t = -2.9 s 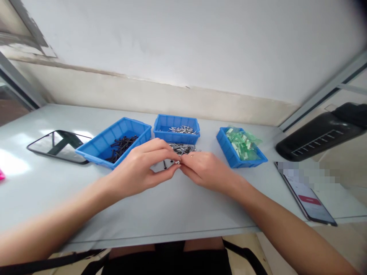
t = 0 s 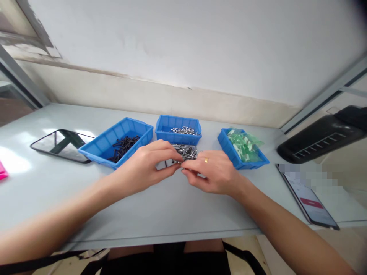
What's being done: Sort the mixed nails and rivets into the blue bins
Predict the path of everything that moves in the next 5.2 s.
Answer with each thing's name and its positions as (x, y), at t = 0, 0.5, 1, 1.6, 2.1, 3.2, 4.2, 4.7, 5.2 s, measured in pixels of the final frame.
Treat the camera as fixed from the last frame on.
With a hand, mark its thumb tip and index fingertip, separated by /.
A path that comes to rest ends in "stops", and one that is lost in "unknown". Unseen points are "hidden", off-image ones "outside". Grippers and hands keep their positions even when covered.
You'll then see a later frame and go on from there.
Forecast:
silver rivet: (181, 163) (184, 162) (182, 158) (180, 155) hidden hidden hidden hidden hidden
left hand: (178, 165)/(182, 165) (177, 163)/(182, 162) (176, 162)/(181, 159) (176, 157)/(180, 155) (176, 156)/(178, 137) (167, 167)/(166, 172) (174, 157)/(176, 154) (175, 163)/(177, 163) (173, 158)/(174, 155)
right hand: (186, 170)/(185, 171) (184, 173)/(186, 166) (190, 160)/(183, 160) (185, 162)/(182, 158) (187, 158)/(187, 161) (185, 162)/(180, 158) (186, 157)/(184, 156) (187, 162)/(183, 163) (189, 158)/(185, 157)

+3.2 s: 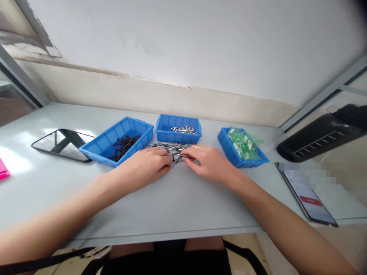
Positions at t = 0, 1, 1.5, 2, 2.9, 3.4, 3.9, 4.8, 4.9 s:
black nail: hidden (180, 152) (180, 157) (180, 152) (182, 162) (182, 156) (180, 162) (184, 164) (183, 164)
left hand: (167, 165)/(166, 170) (174, 156)/(176, 153) (176, 162)/(178, 161) (173, 156)/(174, 153) (177, 166)/(182, 162) (175, 159)/(176, 158) (177, 165)/(177, 164) (179, 168)/(184, 166) (179, 168)/(184, 165)
right hand: (185, 160)/(180, 156) (187, 156)/(184, 155) (187, 160)/(183, 161) (189, 156)/(185, 156) (185, 163)/(181, 164) (190, 158)/(187, 160) (186, 166)/(183, 167) (185, 164)/(185, 170) (184, 163)/(185, 170)

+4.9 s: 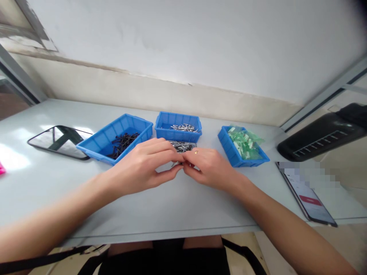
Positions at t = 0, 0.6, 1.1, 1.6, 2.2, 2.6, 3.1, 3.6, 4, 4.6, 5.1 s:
silver rivet: hidden hidden hidden hidden (178, 159) (178, 164) (180, 152) (182, 160) (180, 158) (180, 162) (181, 157)
left hand: (178, 166)/(183, 163) (138, 126)/(133, 122) (161, 158)/(151, 161) (173, 161)/(169, 162) (175, 162)/(173, 162) (177, 168)/(176, 168) (173, 155)/(173, 153) (180, 165)/(182, 162) (179, 162)/(180, 160) (179, 163)/(180, 163) (177, 161)/(178, 158)
right hand: (184, 162)/(184, 168) (185, 159)/(180, 154) (184, 159)/(181, 156) (182, 161)/(178, 158) (184, 161)/(181, 161) (184, 168)/(182, 169) (188, 154)/(184, 155) (181, 163)/(183, 168) (184, 162)/(181, 165) (186, 165)/(184, 166) (189, 158)/(187, 161)

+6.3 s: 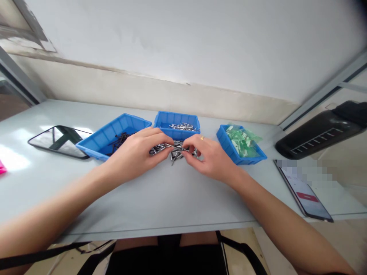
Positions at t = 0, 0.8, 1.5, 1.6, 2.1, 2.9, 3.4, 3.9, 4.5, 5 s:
left hand: (170, 150)/(172, 147) (173, 169)/(174, 167) (168, 162)/(169, 166) (165, 162)/(169, 164) (168, 156)/(166, 160) (175, 162)/(173, 165) (173, 160)/(173, 162) (177, 162)/(177, 163) (172, 156)/(173, 156) (176, 161)/(175, 165)
right hand: (185, 155)/(182, 153) (191, 145)/(186, 128) (185, 155)/(180, 153) (184, 156)/(180, 154) (182, 161)/(178, 158) (180, 161)/(176, 159) (183, 159)/(181, 158) (180, 164)/(184, 169) (183, 159)/(181, 159) (183, 161)/(180, 161)

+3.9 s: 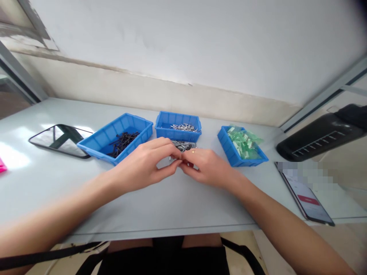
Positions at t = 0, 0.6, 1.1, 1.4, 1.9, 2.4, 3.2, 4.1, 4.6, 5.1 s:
silver rivet: (182, 160) (179, 152) (180, 159) (180, 160) (179, 150) (181, 160) (178, 145) hidden hidden hidden
left hand: (178, 162)/(179, 163) (174, 156)/(174, 156) (177, 162)/(176, 165) (178, 163)/(175, 168) (171, 153)/(172, 154) (173, 168)/(175, 172) (172, 148)/(172, 148) (172, 167)/(176, 159) (171, 165)/(172, 162) (174, 164)/(173, 163)
right hand: (181, 164)/(185, 169) (184, 159)/(183, 159) (185, 161)/(182, 161) (183, 164)/(180, 163) (184, 156)/(181, 154) (184, 159)/(183, 161) (184, 161)/(180, 157) (191, 150)/(184, 147) (187, 168)/(183, 172) (186, 160)/(184, 163)

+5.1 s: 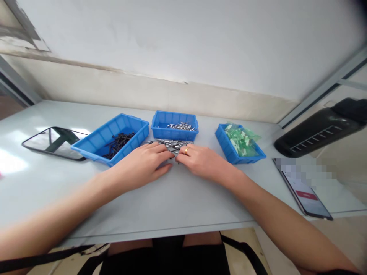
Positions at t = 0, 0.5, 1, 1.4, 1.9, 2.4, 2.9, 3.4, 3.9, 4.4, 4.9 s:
black nail: hidden hidden hidden hidden hidden hidden (181, 160) (182, 154) (180, 152) (180, 161) (177, 154)
left hand: (172, 164)/(171, 163) (169, 165)/(170, 162) (170, 165)/(170, 164) (170, 166)/(170, 164) (169, 167)/(170, 165) (170, 166)/(171, 164) (171, 167)/(171, 165) (177, 162)/(177, 164) (174, 155)/(176, 156) (175, 161)/(176, 161) (174, 156)/(173, 158)
right hand: (184, 159)/(182, 163) (182, 164)/(180, 167) (184, 162)/(183, 163) (183, 158)/(182, 161) (184, 165)/(183, 168) (184, 159)/(181, 161) (182, 163)/(181, 165) (185, 155)/(186, 156) (185, 155)/(185, 157) (178, 167)/(181, 170) (184, 155)/(181, 157)

